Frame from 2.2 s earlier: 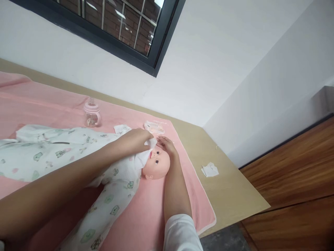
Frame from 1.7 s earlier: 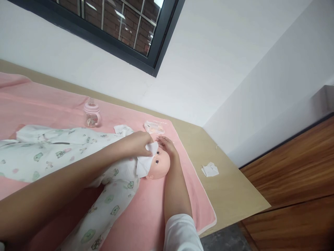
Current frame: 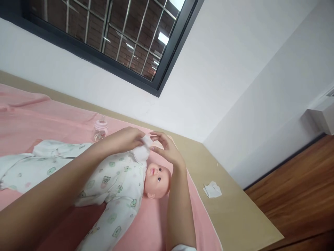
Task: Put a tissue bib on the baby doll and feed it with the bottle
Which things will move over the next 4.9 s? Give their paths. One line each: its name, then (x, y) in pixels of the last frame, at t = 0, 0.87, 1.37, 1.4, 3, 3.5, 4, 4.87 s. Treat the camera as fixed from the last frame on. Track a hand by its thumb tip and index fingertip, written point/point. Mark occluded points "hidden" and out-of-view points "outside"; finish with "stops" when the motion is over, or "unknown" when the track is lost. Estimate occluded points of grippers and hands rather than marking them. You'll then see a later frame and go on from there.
white tissue: (143, 149) (168, 157) (162, 148) (162, 146) (156, 142) (156, 142) (156, 142) hidden
baby bottle with pink handles: (101, 130) (101, 130) (101, 130) (101, 130) hidden (99, 127) (120, 124) (140, 146)
clear bottle cap: hidden (172, 159) (172, 159) (172, 159) hidden hidden hidden (168, 134)
left hand: (142, 142)/(141, 147) (119, 117)/(119, 116) (99, 111)/(98, 110) (99, 111)/(98, 110) unknown
right hand: (150, 147)/(150, 133) (172, 147)/(168, 143) (167, 142)/(164, 140) (167, 140)/(164, 138) (174, 154)/(177, 152) (169, 160)/(177, 153) unknown

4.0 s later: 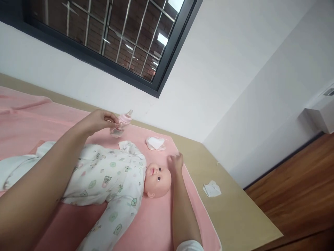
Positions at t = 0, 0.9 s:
baby bottle with pink handles: (121, 125) (140, 147)
left hand: (118, 126)/(117, 124) (144, 128)/(149, 126)

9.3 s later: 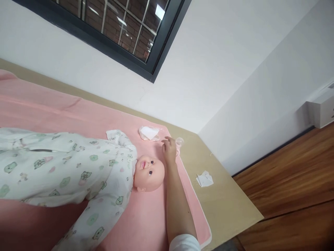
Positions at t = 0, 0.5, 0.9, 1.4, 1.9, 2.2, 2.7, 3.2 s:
baby bottle with pink handles: (176, 150) (174, 149) (172, 136) (129, 146) (122, 143) (124, 145) (123, 146) (119, 151)
clear bottle cap: (180, 142) (180, 144) (188, 134) (151, 136) (141, 137) (140, 141) (140, 144) (139, 146)
right hand: (165, 144)/(160, 142) (176, 144)/(180, 137) (184, 133)/(189, 129) (141, 138)/(152, 126) (127, 144)/(142, 127) (126, 147)/(137, 127) (127, 152)/(134, 130) (128, 156)/(134, 135)

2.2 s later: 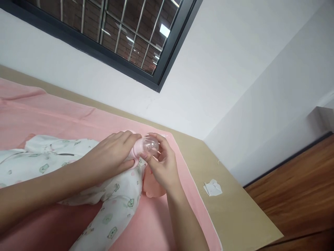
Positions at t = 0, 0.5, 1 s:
baby bottle with pink handles: (136, 150) (135, 151) (131, 156)
left hand: (134, 154)/(140, 141) (132, 157)/(139, 145) (127, 159)/(140, 149)
right hand: (139, 151)/(148, 134) (140, 156)/(145, 137) (141, 159)/(145, 141)

